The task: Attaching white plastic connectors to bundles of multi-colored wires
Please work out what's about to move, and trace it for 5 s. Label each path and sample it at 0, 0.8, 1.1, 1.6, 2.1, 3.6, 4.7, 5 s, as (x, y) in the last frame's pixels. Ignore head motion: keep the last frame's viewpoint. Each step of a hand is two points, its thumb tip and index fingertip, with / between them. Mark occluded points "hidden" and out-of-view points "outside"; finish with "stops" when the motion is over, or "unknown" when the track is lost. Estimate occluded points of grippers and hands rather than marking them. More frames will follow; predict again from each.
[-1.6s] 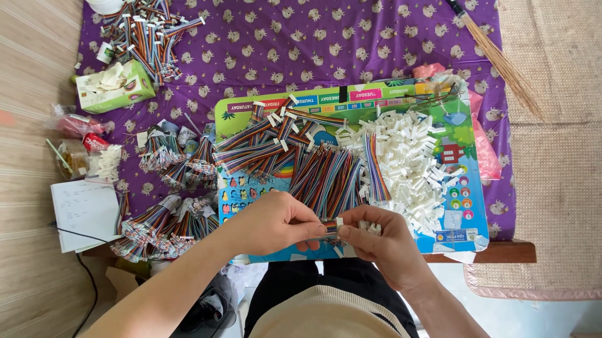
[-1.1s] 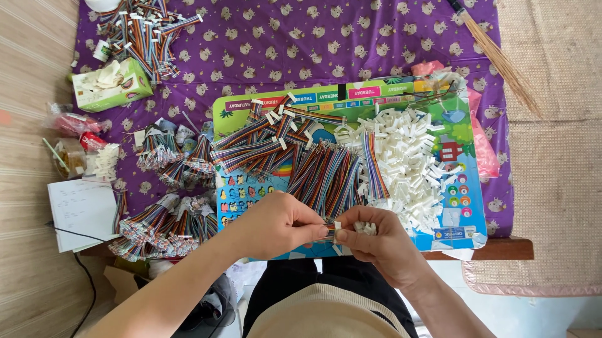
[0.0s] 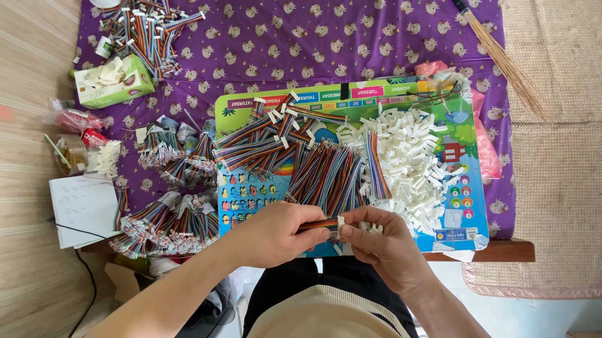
multi-colored ribbon wire: (301, 226) (253, 138) hidden hidden hidden hidden hidden hidden
multi-colored ribbon wire: (375, 166) (376, 164) (377, 164) (363, 177) (352, 167) (325, 227) (324, 214) (309, 226)
handful of white connectors: (373, 227) hidden hidden hidden hidden (384, 202) (367, 216) (366, 217)
white plastic connector: (340, 223) (282, 119) hidden hidden hidden hidden hidden hidden
left hand: (329, 233)/(314, 243) (287, 137)/(282, 118) (312, 160)/(316, 153) (364, 186)/(376, 188) (358, 208)/(373, 203) (351, 207)/(362, 206) (341, 204)/(346, 208) (345, 226)/(349, 234)
right hand: (344, 230)/(342, 225) (385, 196)/(395, 192) (384, 196)/(395, 189) (375, 200)/(378, 219) (354, 212)/(351, 221) (349, 191)/(341, 188) (370, 200)/(342, 179) (358, 200)/(344, 189)

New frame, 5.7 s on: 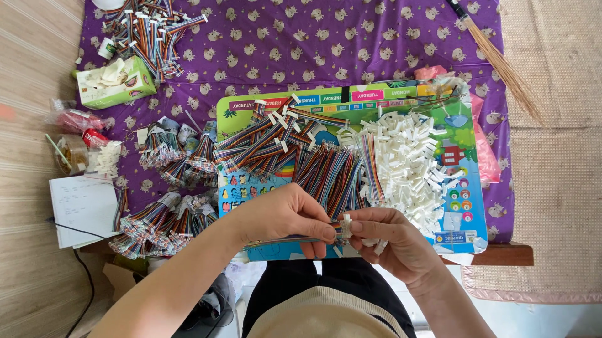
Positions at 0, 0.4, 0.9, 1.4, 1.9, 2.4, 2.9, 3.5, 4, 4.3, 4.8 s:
multi-colored ribbon wire: (292, 238) (288, 236) (286, 237) (284, 237) (284, 235) (284, 234) (285, 234) (287, 235) (297, 223) (288, 222) (286, 216)
handful of white connectors: (374, 243) (381, 245) (374, 230) (373, 230) (372, 230) (372, 233) (370, 230) (367, 239) (371, 229) (366, 229) (361, 226)
white plastic connector: (347, 225) (346, 226) (343, 234) (340, 234) (339, 233) (338, 236) (338, 231) (336, 235) (339, 221) (336, 219) (333, 221)
left hand: (335, 237)/(333, 246) (335, 236)/(328, 247) (330, 242)/(322, 249) (326, 241)/(319, 248) (326, 240)/(321, 246) (326, 242)/(320, 250) (328, 241)/(319, 248) (323, 241)/(313, 256) (329, 229)/(311, 241) (327, 225)/(311, 240) (323, 223)/(307, 234)
right hand: (353, 229)/(345, 218) (351, 231)/(343, 222) (349, 239)/(341, 229) (344, 238)/(337, 229) (344, 236)/(337, 230) (340, 241)/(338, 233) (342, 234)/(339, 230) (337, 239)/(336, 235) (343, 226)/(338, 220) (337, 225)/(334, 220) (336, 226)/(335, 223)

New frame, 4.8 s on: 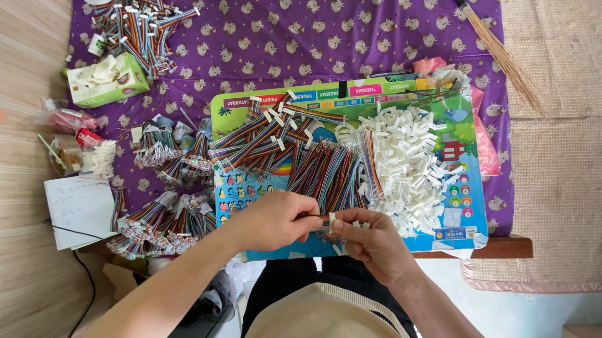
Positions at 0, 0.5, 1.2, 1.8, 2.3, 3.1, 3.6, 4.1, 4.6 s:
multi-colored ribbon wire: (284, 219) (295, 220) (261, 152) stops
multi-colored ribbon wire: (368, 162) (368, 162) (391, 159) (344, 160) (332, 183) (327, 236) (317, 231) (313, 244) (296, 246)
handful of white connectors: (361, 224) (369, 225) (375, 222) (381, 219) (376, 229) (378, 220) (379, 215) (377, 234) (389, 241)
left hand: (323, 223)/(306, 235) (332, 224)/(322, 231) (328, 183)/(331, 187) (352, 209)/(365, 199) (341, 177)/(354, 185) (349, 214)/(355, 215) (351, 200)/(354, 209) (348, 229)/(353, 234) (343, 239)/(342, 246)
right hand: (335, 225)/(335, 222) (344, 226)/(341, 221) (395, 186)/(387, 188) (349, 207)/(347, 224) (343, 223)/(348, 245) (357, 180)/(344, 198) (372, 175)/(348, 175) (355, 205)/(352, 203) (359, 223)/(349, 213)

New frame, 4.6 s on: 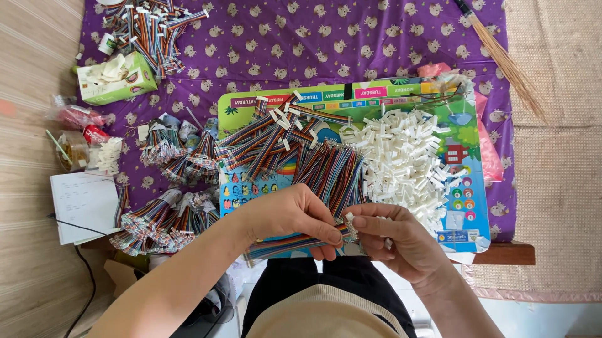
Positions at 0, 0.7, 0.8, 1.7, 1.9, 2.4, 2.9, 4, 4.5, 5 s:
multi-colored ribbon wire: (293, 243) (289, 237) (290, 237) (298, 241) (300, 239) (306, 236) (304, 232) (288, 239) (293, 238) (290, 233)
handful of white connectors: (387, 243) (385, 242) (385, 246) (380, 247) (380, 247) (381, 247) (382, 247) (379, 234) (381, 232) (372, 238)
white plastic connector: (350, 219) (348, 217) (355, 225) hidden hidden hidden (357, 217) (347, 236) (349, 229) (338, 233)
left hand: (340, 240)/(340, 247) (336, 238)/(331, 247) (337, 237)/(333, 245) (342, 237)/(345, 242) (346, 230)/(344, 241) (348, 231)/(353, 237) (342, 228)/(348, 232) (334, 247)/(329, 255) (340, 240)/(330, 248) (328, 240)/(315, 255)
right hand: (357, 225)/(347, 215) (356, 224)/(345, 204) (357, 221)/(345, 212) (358, 216)/(352, 220) (354, 216)/(344, 221) (360, 213)/(350, 217) (366, 222)/(355, 204) (354, 241)/(347, 230) (352, 232)/(351, 226) (339, 237)/(338, 231)

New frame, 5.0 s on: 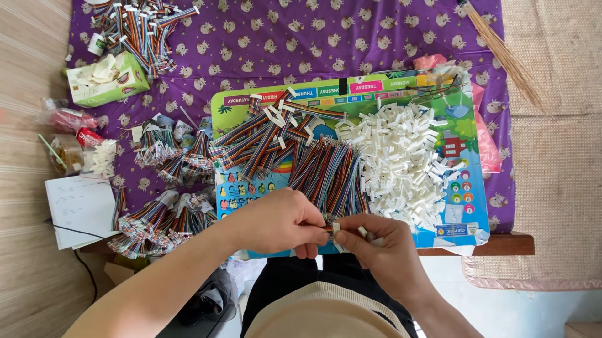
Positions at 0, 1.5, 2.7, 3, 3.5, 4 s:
multi-colored ribbon wire: (287, 233) (263, 146) hidden hidden hidden hidden
multi-colored ribbon wire: hidden hidden (361, 193) (358, 176) (336, 204) (338, 234)
left hand: (326, 240)/(313, 255) (296, 134)/(296, 114) (352, 218)/(345, 217) (363, 220)/(373, 225) (340, 172)/(351, 173) (363, 223)/(366, 226)
right hand: (337, 235)/(336, 230) (381, 215)/(375, 221) (348, 210)/(342, 224) (358, 228)/(357, 238) (348, 257)/(334, 258) (363, 186)/(370, 220)

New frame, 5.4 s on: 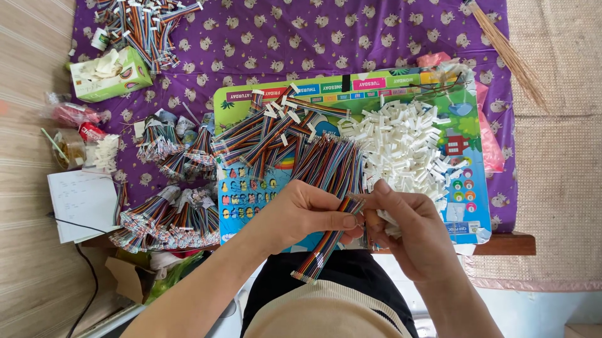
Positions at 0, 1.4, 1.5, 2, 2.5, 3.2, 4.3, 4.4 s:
multi-colored ribbon wire: (326, 240) (322, 247) (324, 247) (327, 230) (313, 229) (290, 246) (287, 236) (287, 237)
handful of white connectors: (388, 222) hidden hidden (382, 229) (376, 222) (385, 246) (385, 226) (386, 226)
left hand: (356, 223)/(360, 227) (358, 231)/(358, 236) (355, 232)/(358, 235) (353, 211)/(365, 212) (341, 208)/(350, 211) (335, 244)/(332, 255) (334, 237)/(331, 246) (335, 240)/(329, 246)
right hand: (380, 186)/(364, 214) (354, 197)/(348, 212) (349, 199)/(343, 211) (366, 188)/(352, 198) (383, 203)/(348, 178) (354, 229)/(349, 222) (354, 233)/(347, 217) (354, 233)/(346, 218)

